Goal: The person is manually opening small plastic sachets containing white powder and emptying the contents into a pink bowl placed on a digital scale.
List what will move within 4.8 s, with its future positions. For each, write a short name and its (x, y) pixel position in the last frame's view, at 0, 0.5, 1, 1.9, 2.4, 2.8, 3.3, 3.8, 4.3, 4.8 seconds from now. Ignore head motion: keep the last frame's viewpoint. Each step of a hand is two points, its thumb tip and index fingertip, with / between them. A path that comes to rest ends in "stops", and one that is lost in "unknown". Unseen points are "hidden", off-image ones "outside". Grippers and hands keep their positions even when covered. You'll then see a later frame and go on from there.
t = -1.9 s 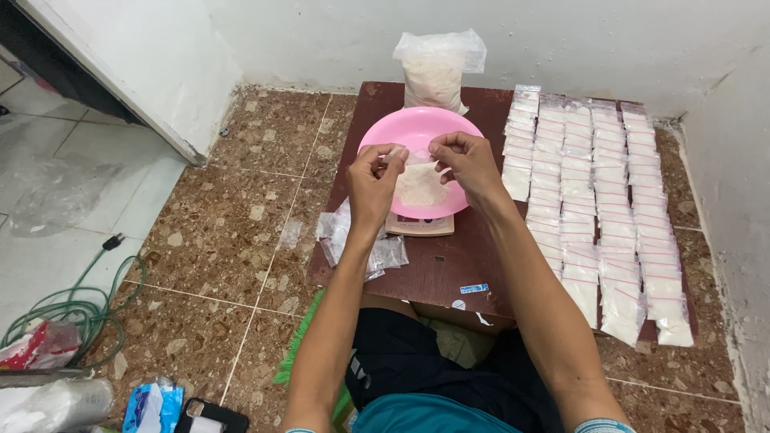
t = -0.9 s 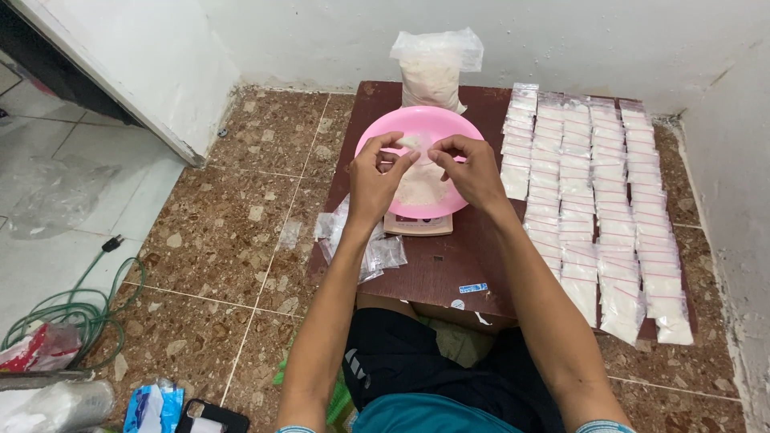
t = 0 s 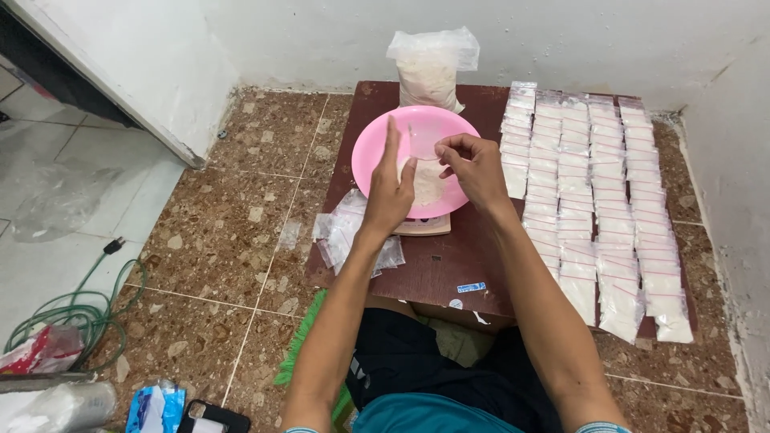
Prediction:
left hand: (412, 160)/(393, 116) (412, 166)/(398, 123) (416, 177)/(409, 137) (421, 157)/(421, 156) (411, 153)/(413, 155) (409, 153)/(411, 156) (408, 152)/(409, 156) (418, 156)/(418, 156) (414, 153)/(415, 156) (427, 162)/(423, 163)
right hand: (436, 149)/(436, 149) (441, 147)/(439, 146) (441, 149)/(439, 147) (437, 152)/(437, 151) (440, 172)/(440, 129) (444, 166)/(447, 133) (445, 165)/(444, 136) (439, 159)/(441, 158) (458, 143)/(456, 141) (435, 161)/(437, 161)

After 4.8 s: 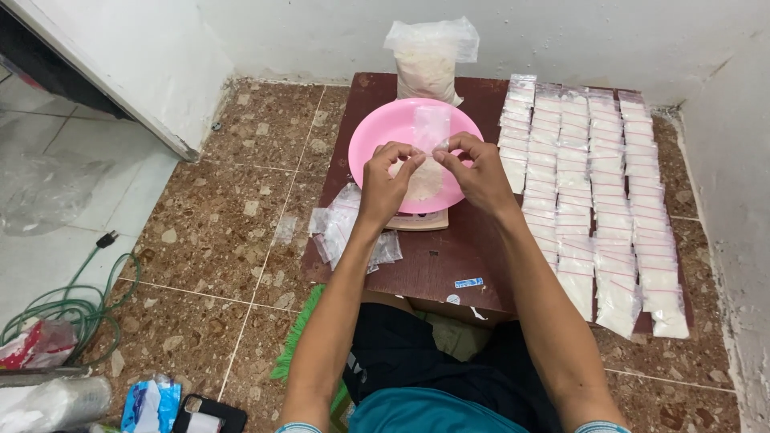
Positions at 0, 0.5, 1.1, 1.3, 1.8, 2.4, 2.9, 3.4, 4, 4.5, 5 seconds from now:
small clear zip sachet: (431, 130) (432, 135) (428, 136) (392, 134) (350, 214) (353, 210) (353, 210) (353, 210) hidden hidden hidden
small zip sachet of white powder: (514, 176) (514, 176) (514, 176) (514, 176) (514, 176) (514, 176) (514, 176) (514, 169) (511, 178) (456, 176) (422, 160)
left hand: (425, 157)/(421, 157) (426, 157)/(424, 159) (425, 160)/(419, 161) (388, 166)/(386, 166) (345, 235)/(343, 247) (394, 245)/(395, 257) (496, 249)/(484, 260) (494, 254)/(484, 264) (483, 162)/(472, 143) (443, 147)/(445, 148) (437, 142)/(434, 146)
right hand: (433, 155)/(435, 155) (430, 161)/(432, 161) (431, 158)/(442, 157) (450, 147)/(454, 144) (529, 130)/(530, 123) (520, 163)/(517, 154) (516, 168)/(514, 152) (515, 165)/(516, 164) (497, 158)/(493, 150) (462, 154)/(460, 150) (436, 150)/(444, 149)

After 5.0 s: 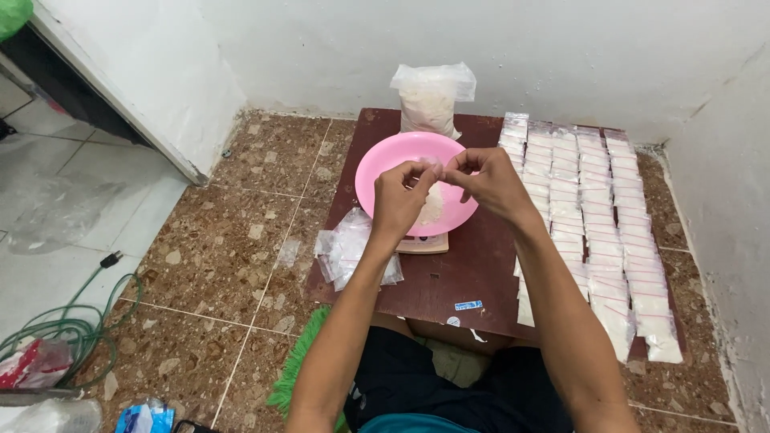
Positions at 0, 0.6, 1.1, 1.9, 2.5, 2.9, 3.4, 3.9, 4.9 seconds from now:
left hand: (439, 169)/(437, 172) (432, 168)/(436, 166) (429, 166)/(432, 171) (440, 177)/(431, 186) (450, 178)/(435, 155) (450, 186)/(434, 154) (455, 184)/(440, 158) (446, 187)/(439, 163) (432, 188)/(424, 185)
right hand: (438, 177)/(445, 176) (435, 177)/(439, 175) (432, 170)/(431, 166) (446, 159)/(447, 162) (446, 161)/(450, 155) (447, 169)/(447, 157) (446, 169)/(441, 167) (435, 174)/(440, 169) (436, 178)/(430, 175)

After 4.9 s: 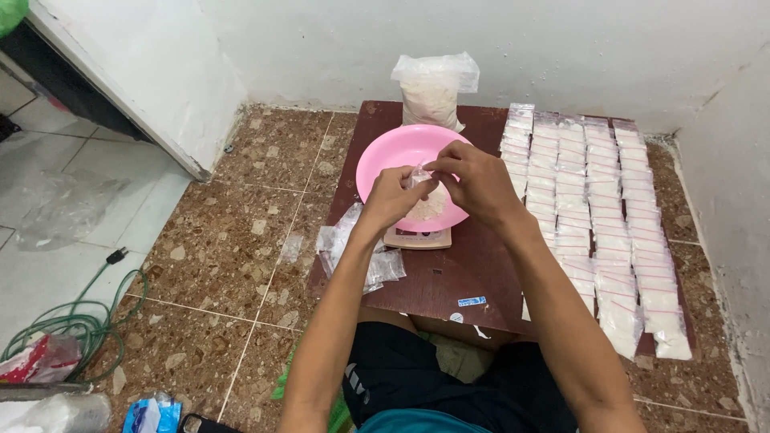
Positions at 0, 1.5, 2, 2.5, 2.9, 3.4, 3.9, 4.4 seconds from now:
small zip sachet of white powder: (420, 178) (426, 155) (429, 146) (427, 145) (429, 152) (428, 153) (432, 151) (435, 150)
left hand: (435, 183)/(427, 180) (398, 166)/(399, 152) (425, 179)/(400, 148) (436, 178)/(393, 143) (435, 187)/(425, 156) (419, 177)/(423, 165) (411, 168)/(416, 168) (419, 166)/(423, 168)
right hand: (439, 173)/(432, 171) (444, 164)/(442, 162) (445, 159)/(443, 157) (442, 158)/(441, 156) (443, 157)/(443, 156) (445, 158)/(443, 157) (446, 167)/(450, 159) (453, 190)/(468, 136)

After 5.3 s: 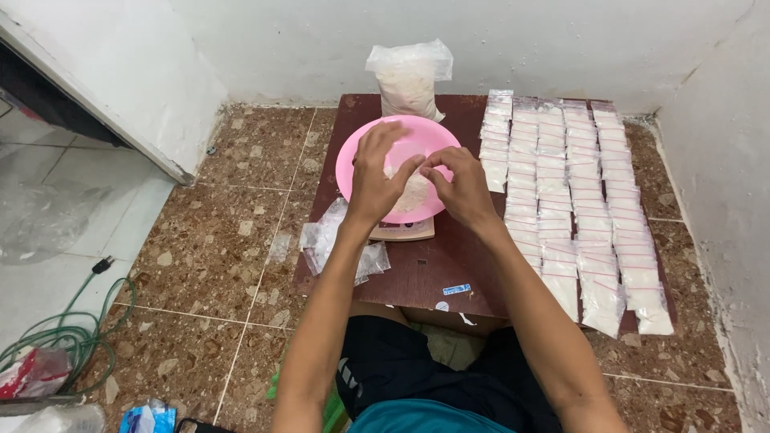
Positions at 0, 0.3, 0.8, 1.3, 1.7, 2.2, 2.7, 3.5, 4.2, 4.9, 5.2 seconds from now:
small zip sachet of white powder: (407, 164) (414, 162) (410, 156) (379, 146) (327, 212) (343, 227) (343, 223) (369, 207) (366, 217) (338, 234) (341, 229)
left hand: (425, 158)/(413, 133) (412, 144)/(406, 134) (403, 167)/(403, 168) (375, 172)/(376, 173) (320, 232)/(326, 239) (335, 246)/(331, 258) (327, 236)/(328, 243) (369, 230)/(371, 228) (370, 239)/(370, 241) (333, 258)/(333, 264) (334, 247)/(320, 242)
right hand: (422, 170)/(422, 169) (426, 171)/(426, 172) (421, 169)/(421, 168) (433, 162)/(432, 160) (468, 156)/(465, 153) (494, 156)/(490, 153) (377, 239)/(375, 231) (376, 235)/(379, 230) (375, 242)/(377, 241) (480, 187)/(478, 191) (502, 186)/(498, 189)

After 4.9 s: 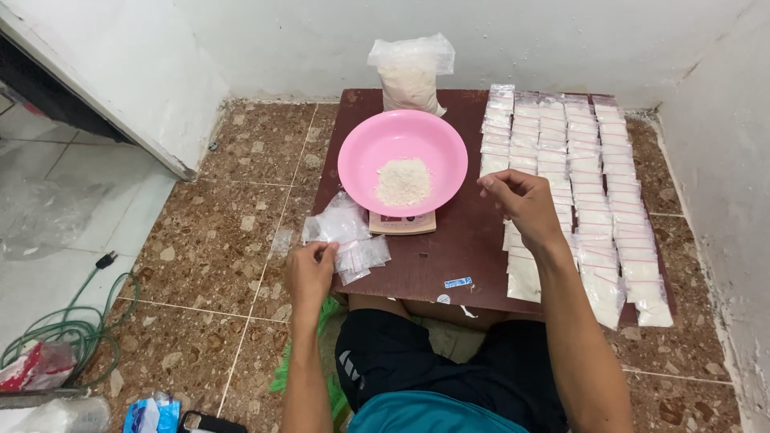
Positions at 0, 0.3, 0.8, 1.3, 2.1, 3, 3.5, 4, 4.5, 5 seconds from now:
small zip sachet of white powder: (493, 166) (493, 166) (493, 166) (493, 166) (502, 165) (482, 160) (428, 164) (408, 163) (403, 160) (398, 161)
left hand: (336, 251)/(335, 257) (337, 239)/(323, 235) (503, 201)/(499, 195) (486, 150)/(489, 144) (484, 147)/(486, 147) (473, 157)/(476, 152) (431, 162)/(431, 156) (408, 155)/(408, 151) (403, 149)/(397, 153) (397, 153)/(401, 154)
right hand: (481, 179)/(480, 183) (503, 178)/(500, 182) (528, 174)/(523, 177) (541, 177)/(536, 179) (531, 182)/(528, 181) (516, 180)/(513, 181) (440, 154)/(438, 148) (424, 152)/(422, 150) (411, 162)/(415, 162) (400, 164)/(404, 162)

